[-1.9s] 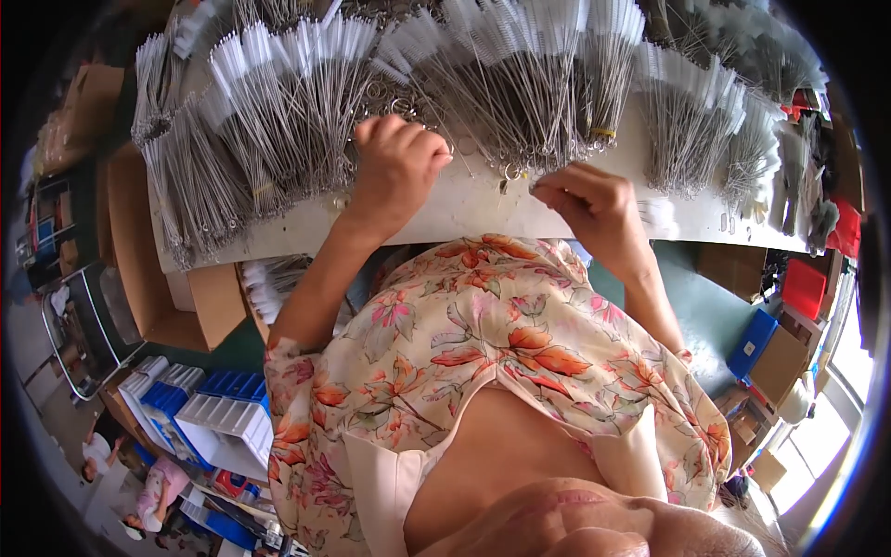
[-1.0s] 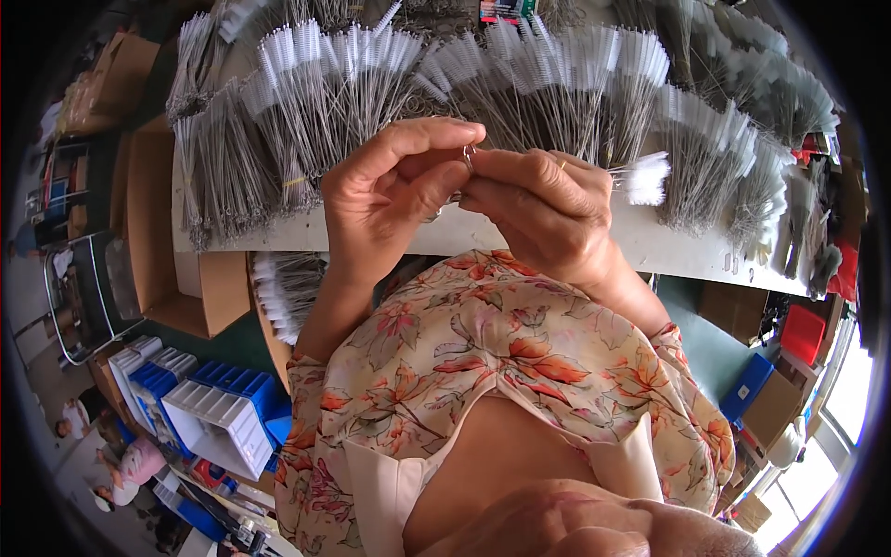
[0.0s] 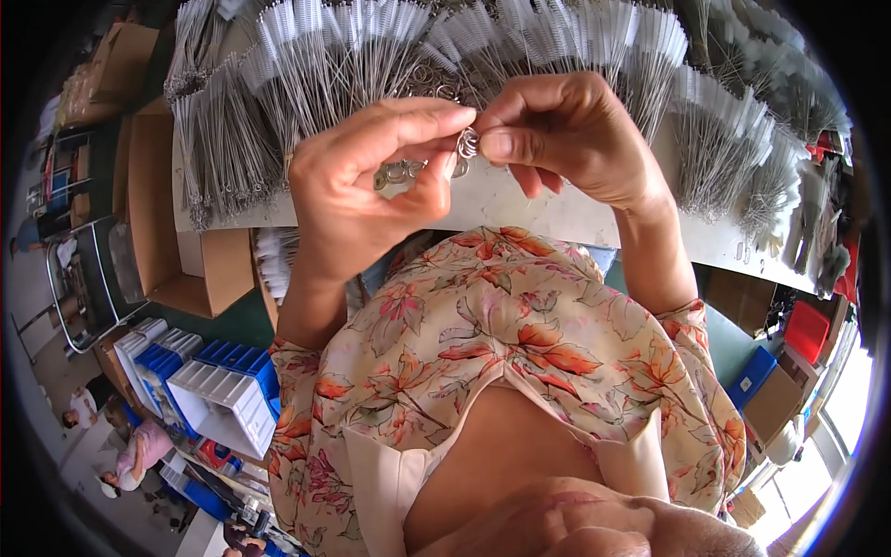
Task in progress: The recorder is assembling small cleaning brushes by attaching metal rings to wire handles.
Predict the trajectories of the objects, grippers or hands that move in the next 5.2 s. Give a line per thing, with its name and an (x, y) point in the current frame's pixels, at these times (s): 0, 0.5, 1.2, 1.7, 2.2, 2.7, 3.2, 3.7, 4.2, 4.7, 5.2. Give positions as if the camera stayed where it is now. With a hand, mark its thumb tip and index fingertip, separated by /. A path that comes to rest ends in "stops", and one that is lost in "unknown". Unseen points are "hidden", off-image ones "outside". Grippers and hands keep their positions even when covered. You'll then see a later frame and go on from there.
bunch of white-bristled wire brushes: (471, 153) (462, 156) (534, 193) stops
metal binder ring: (466, 142) (456, 137) (431, 184) (439, 180) stops
bunch of white-bristled wire brushes: hidden hidden hidden hidden hidden hidden hidden (657, 35) (569, 155) (554, 198) (680, 262)
left hand: (450, 155)/(462, 110) (438, 152)/(445, 109) (371, 45)/(348, 47) (344, 21)/(336, 12) (202, 146)/(199, 150) (192, 145)/(192, 148) (185, 122)/(197, 112) (569, 95)/(593, 51) (536, 168)/(563, 136) (495, 213)/(485, 170) (431, 174)/(413, 170)
right hand: (482, 142)/(481, 144) (478, 138)/(466, 138) (456, 186)/(454, 181) (478, 73)/(488, 71) (735, 126)/(735, 125) (713, 128)/(711, 129) (775, 181)/(776, 184) (637, 47)/(604, 30) (601, 47)/(576, 42) (496, 184)/(489, 189) (635, 219)/(629, 214)

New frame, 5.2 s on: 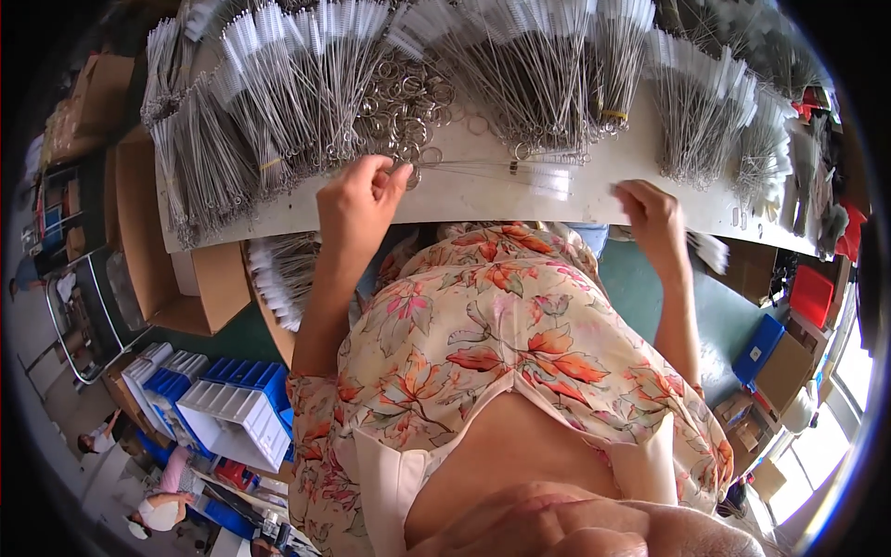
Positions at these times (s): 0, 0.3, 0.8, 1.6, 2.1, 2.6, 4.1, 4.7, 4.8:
bunch of white-bristled wire brushes: (504, 174) (504, 174) (447, 162) (413, 155) (393, 157) (346, 197) hidden hidden hidden
metal binder ring: (420, 166) (416, 172) (399, 146) (355, 117) (348, 102) (277, 184) hidden hidden hidden
bunch of white-bristled wire brushes: (675, 234) (538, 174) (510, 169) (408, 152) (395, 154) (342, 199) hidden hidden hidden
bunch of white-bristled wire brushes: hidden hidden hidden hidden hidden hidden hidden (189, 22) outside
left hand: (407, 168)/(389, 166) (409, 155)/(394, 160) (373, 155)/(394, 133) (327, 120)/(332, 63) (303, 81)/(329, 76) (254, 177)/(284, 153) (189, 173)/(205, 155) (197, 17)/(201, 18) outside
right hand: (624, 194)/(618, 190) (454, 191)/(451, 187) (444, 174)/(440, 171) (394, 118)/(391, 109) (410, 116)/(399, 110) (320, 169)/(314, 163) (423, 112)/(411, 106) outside outside

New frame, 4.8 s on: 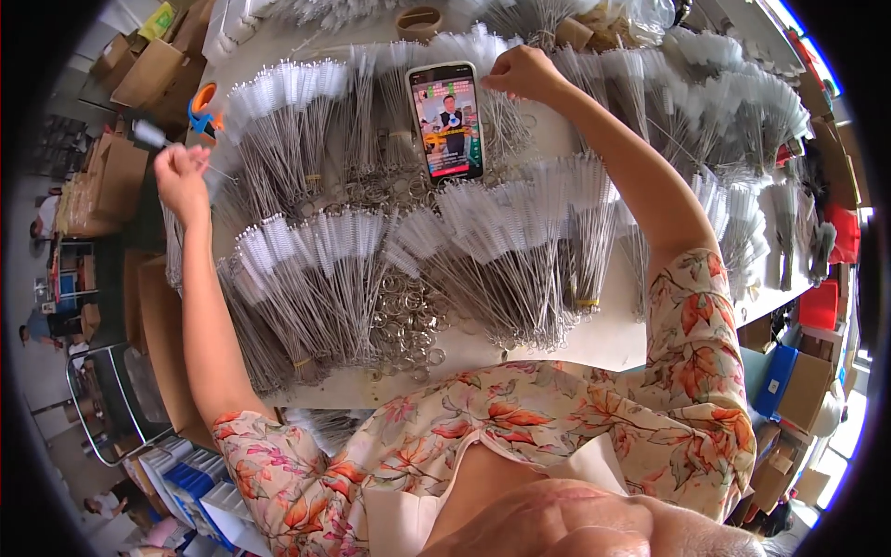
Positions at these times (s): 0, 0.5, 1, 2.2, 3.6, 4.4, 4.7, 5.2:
bunch of white-bristled wire brushes: (178, 153) (314, 108) (277, 119) (243, 317) (283, 355) (458, 365) (485, 401) (632, 345)
left hand: (183, 146)/(184, 141) (345, 108)/(332, 119) (302, 111)/(299, 118) (242, 329)/(262, 325) (303, 347)/(312, 334) (410, 369)/(414, 374) (456, 471)/(447, 363) (447, 344)/(444, 341)
right hand: (486, 81)/(499, 83) (471, 79)/(487, 84) (594, 4)/(589, 8) (589, 91)/(596, 83) (500, 112)/(445, 129) (457, 328)/(443, 340) (446, 414)/(439, 410) (569, 345)/(571, 340)

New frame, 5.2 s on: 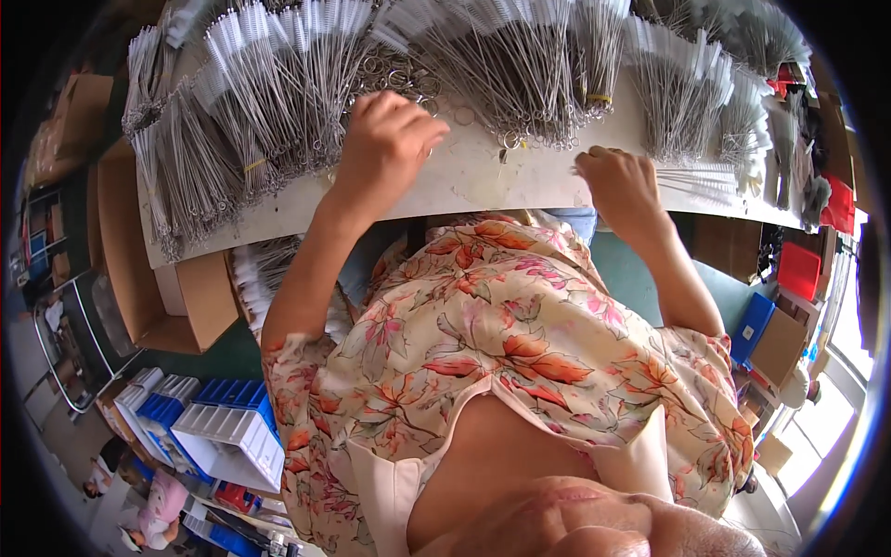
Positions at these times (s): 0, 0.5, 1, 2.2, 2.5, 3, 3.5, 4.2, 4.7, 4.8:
bunch of white-bristled wire brushes: (657, 175) (554, 145) (560, 153) (435, 135) (434, 143) (502, 150) (508, 158) (494, 169) stops
metal binder ring: hidden (437, 125) (441, 143) (424, 117) (425, 130) (415, 134) (414, 138) (399, 172) stops
left hand: (439, 143)/(436, 134) (435, 117)/(446, 124) (437, 121)/(447, 106) (410, 132)/(410, 90) (407, 137)/(413, 97) (401, 141)/(408, 105) (403, 140)/(416, 109) (311, 66)/(302, 73) (155, 87)/(149, 96) (164, 153)/(158, 162)
right hand: (585, 168)/(586, 166) (516, 145)/(506, 136) (465, 171)/(456, 163) (445, 113)/(436, 128) (441, 131)/(437, 141) (439, 149)/(433, 136) (441, 146)/(426, 133) (482, 44)/(496, 45) outside/(605, 0) (674, 4)/outside

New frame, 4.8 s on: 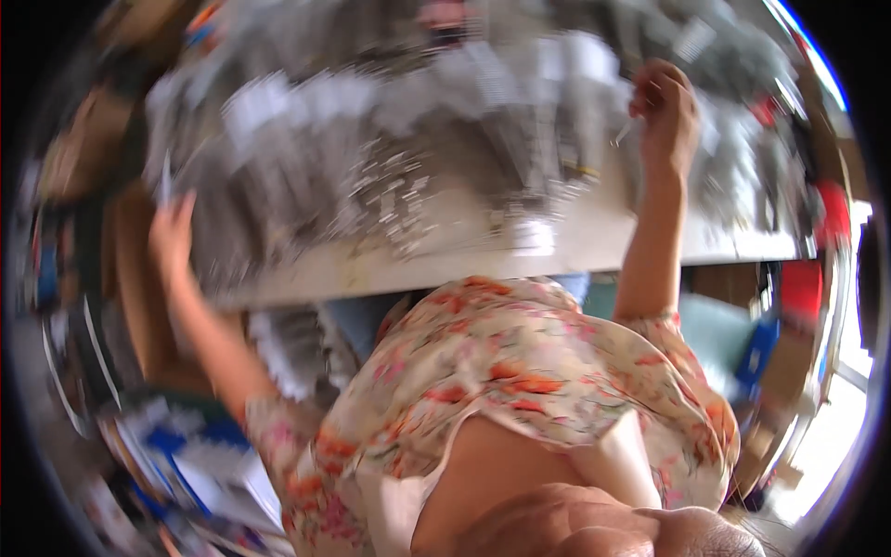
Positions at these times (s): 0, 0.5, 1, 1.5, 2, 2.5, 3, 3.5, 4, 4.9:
bunch of white-bristled wire brushes: hidden hidden hidden hidden hidden (373, 252) (540, 207) (565, 239) (554, 274) (555, 249)
left hand: (191, 196)/(184, 201) (187, 215)/(190, 219) (144, 199)/(143, 183) (201, 200)/(213, 190) (311, 159)/(340, 142) (409, 170)/(396, 157) (542, 185)/(563, 176) (537, 273)/(555, 191) (538, 287)/(532, 254) (410, 254)/(402, 257)
right hand: (663, 74)/(643, 71) (641, 133)/(644, 133) (787, 152)/(777, 143) (740, 199)/(742, 207) (737, 101)/(731, 79) (469, 155)/(439, 145) (605, 95)/(578, 85) (532, 238)/(524, 229) (549, 264)/(545, 274) (483, 269)/(483, 264)

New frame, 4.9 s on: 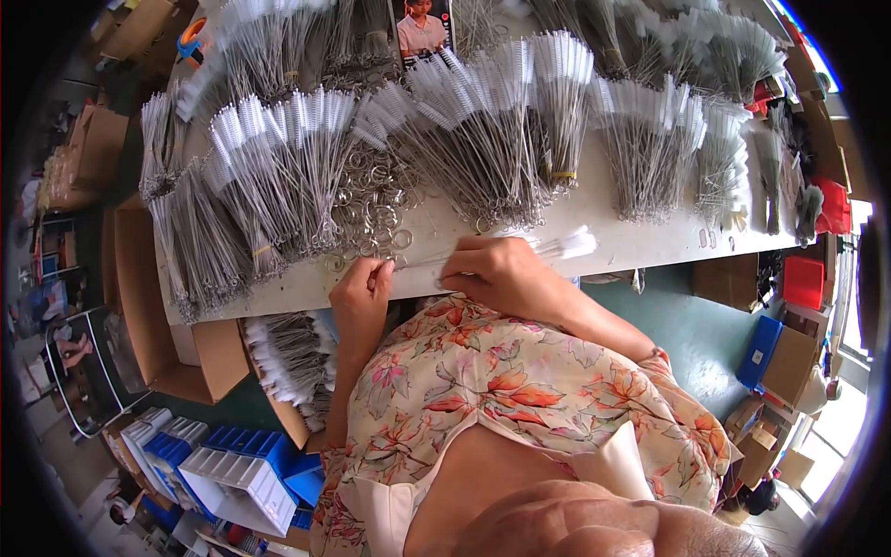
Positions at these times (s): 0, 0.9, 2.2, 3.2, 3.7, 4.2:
bunch of white-bristled wire brushes: (471, 251) (467, 258) (445, 239) (410, 260) (298, 380) (291, 344)
metal binder ring: (394, 262) (400, 250) (395, 217) (380, 232) (278, 353) hidden
bunch of white-bristled wire brushes: (529, 256) (483, 259) (441, 240) (402, 280) (293, 392) (289, 346)
left hand: (388, 269)/(381, 272) (387, 255)/(401, 243) (376, 197)/(394, 197) (350, 229)/(373, 216) (269, 347)/(275, 345) (316, 346)/(317, 342)
right hand: (456, 281)/(456, 276) (435, 279)/(430, 271) (423, 225)/(420, 221) (398, 253)/(404, 240) (420, 260)/(417, 254) (411, 273)/(410, 267)

